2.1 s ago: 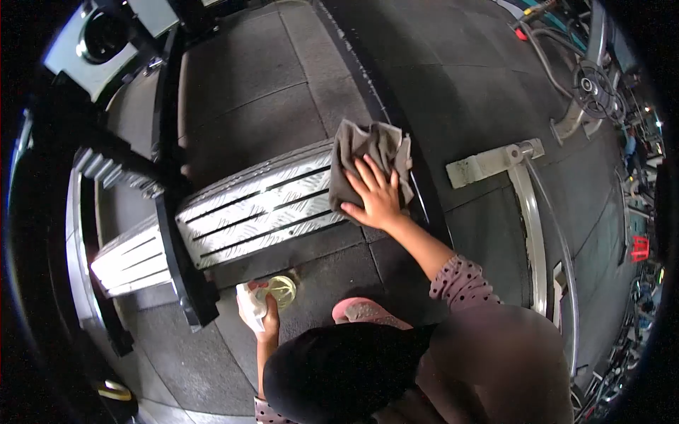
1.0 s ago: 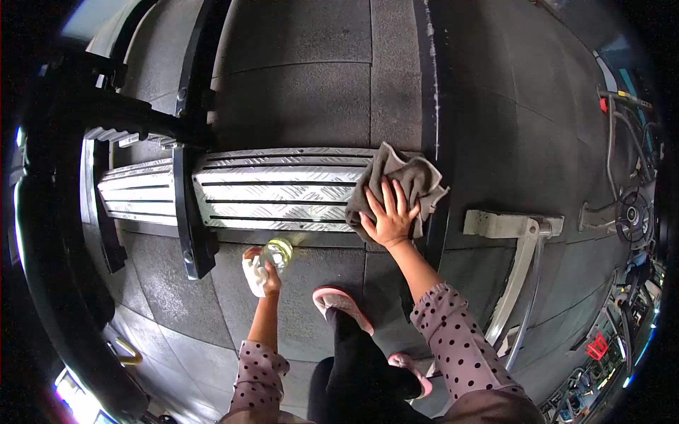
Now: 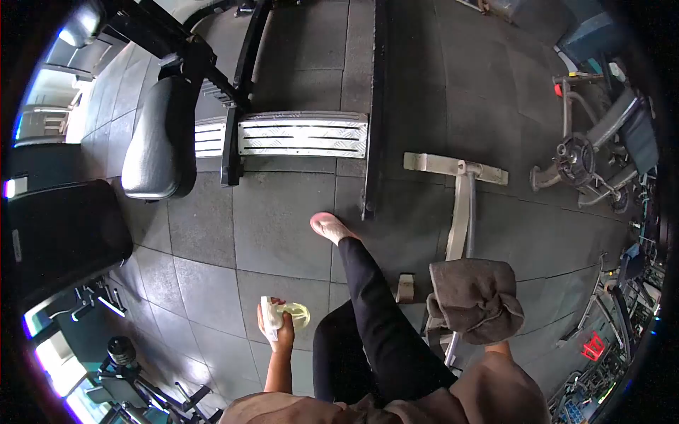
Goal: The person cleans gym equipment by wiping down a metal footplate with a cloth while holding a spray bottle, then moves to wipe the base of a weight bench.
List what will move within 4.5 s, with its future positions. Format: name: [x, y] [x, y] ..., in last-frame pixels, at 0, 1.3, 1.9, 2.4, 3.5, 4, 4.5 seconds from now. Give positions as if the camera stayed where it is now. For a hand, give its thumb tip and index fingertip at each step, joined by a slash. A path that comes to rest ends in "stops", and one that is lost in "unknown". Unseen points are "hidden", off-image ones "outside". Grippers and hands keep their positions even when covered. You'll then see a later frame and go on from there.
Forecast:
gray-brown cleaning cloth: [475, 300] [616, 199] [614, 163] [621, 147] [587, 158] [558, 164] [531, 175]
spray bottle with white trigger: [283, 316] [423, 373] [453, 368] [496, 400] [548, 259] [535, 232] [518, 216]
left hand: [286, 311]/[277, 301] [422, 368]/[413, 351] [452, 360]/[444, 351] [493, 398]/[478, 406] [551, 257]/[547, 251] [538, 234]/[532, 226] [520, 216]/[519, 209]
right hand: [410, 264]/[402, 266] [624, 201]/[611, 197] [630, 186]/[616, 180] [635, 174]/[621, 167] [607, 161]/[594, 156] [576, 162]/[562, 158] [552, 162]/[536, 154]

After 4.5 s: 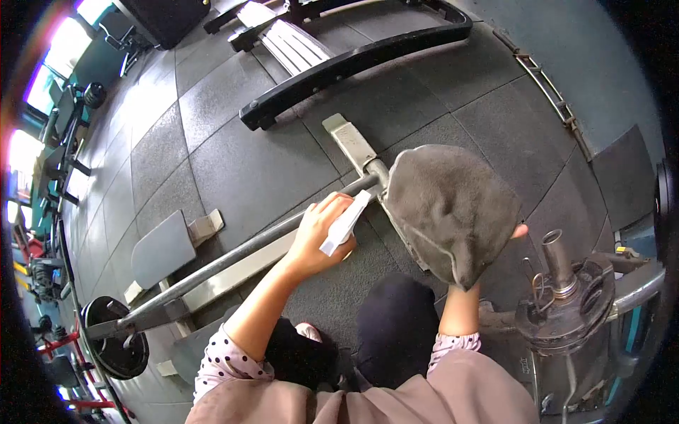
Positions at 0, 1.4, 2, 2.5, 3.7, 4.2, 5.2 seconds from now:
gray-brown cleaning cloth: [451, 212] [417, 207] [419, 215] [422, 217] [438, 236] [423, 217] [474, 232]
spray bottle with white trigger: [344, 226] [339, 242] [329, 254] [324, 262] [311, 271] [321, 273] [307, 270]
left hand: [350, 236]/[354, 210] [344, 256]/[348, 227] [337, 262]/[343, 238] [331, 271]/[338, 245] [324, 279]/[325, 249] [329, 279]/[335, 256] [314, 282]/[315, 257]
right hand: [516, 217]/[487, 182] [390, 221]/[388, 197] [390, 232]/[395, 203] [394, 229]/[401, 203] [421, 250]/[428, 226] [396, 229]/[404, 203] [508, 235]/[485, 216]

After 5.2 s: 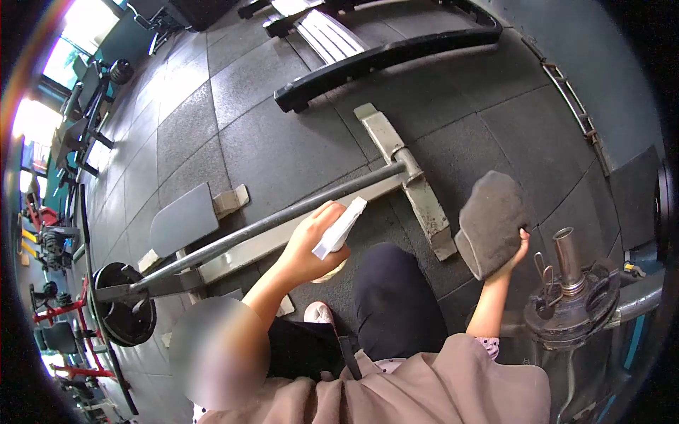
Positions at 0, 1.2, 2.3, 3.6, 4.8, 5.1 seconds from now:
gray-brown cleaning cloth: [492, 223] [408, 146] [382, 112] [378, 117] [376, 117] [381, 128]
spray bottle with white trigger: [338, 235] [350, 183] stops
left hand: [344, 247]/[347, 223] [357, 192]/[358, 173] [345, 194]/[346, 169] stops
right hand: [523, 228]/[503, 209] [388, 152]/[392, 133] [360, 116]/[371, 117] [361, 121]/[365, 115] [356, 121]/[358, 113] [379, 107]/[384, 115]

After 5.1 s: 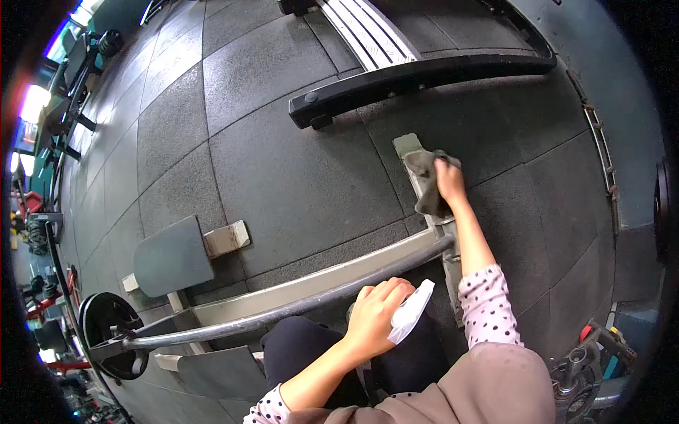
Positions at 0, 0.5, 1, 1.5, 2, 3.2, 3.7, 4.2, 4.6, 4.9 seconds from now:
gray-brown cleaning cloth: [432, 182] [430, 168] [429, 172] [435, 178] [435, 186] [438, 175] [431, 184] [522, 208] [445, 206] [440, 207]
right hand: [437, 157]/[436, 162] [406, 176]/[411, 155] [406, 185]/[414, 154] [401, 173]/[412, 146] [402, 192]/[424, 168] [427, 148]/[440, 140] [421, 203]/[415, 181] [530, 197]/[522, 192] [409, 196]/[437, 181] [424, 181]/[452, 182]

